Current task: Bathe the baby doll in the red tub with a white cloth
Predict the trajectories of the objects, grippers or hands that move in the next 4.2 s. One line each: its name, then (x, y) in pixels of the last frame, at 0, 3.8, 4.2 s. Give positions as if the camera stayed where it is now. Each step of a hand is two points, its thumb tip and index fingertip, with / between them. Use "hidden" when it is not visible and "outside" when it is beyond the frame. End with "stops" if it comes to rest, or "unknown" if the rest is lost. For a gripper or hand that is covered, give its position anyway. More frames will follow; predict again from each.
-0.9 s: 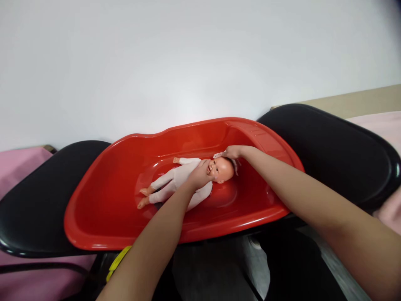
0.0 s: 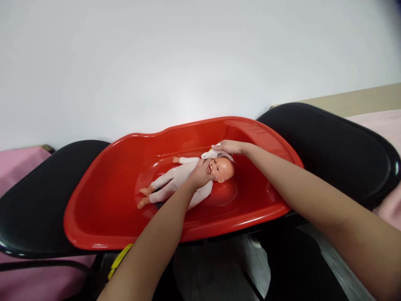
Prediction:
white washcloth: (217, 154) (227, 160) (227, 168)
right hand: (209, 147)/(215, 156) (209, 154)/(219, 160) (210, 162)/(220, 166)

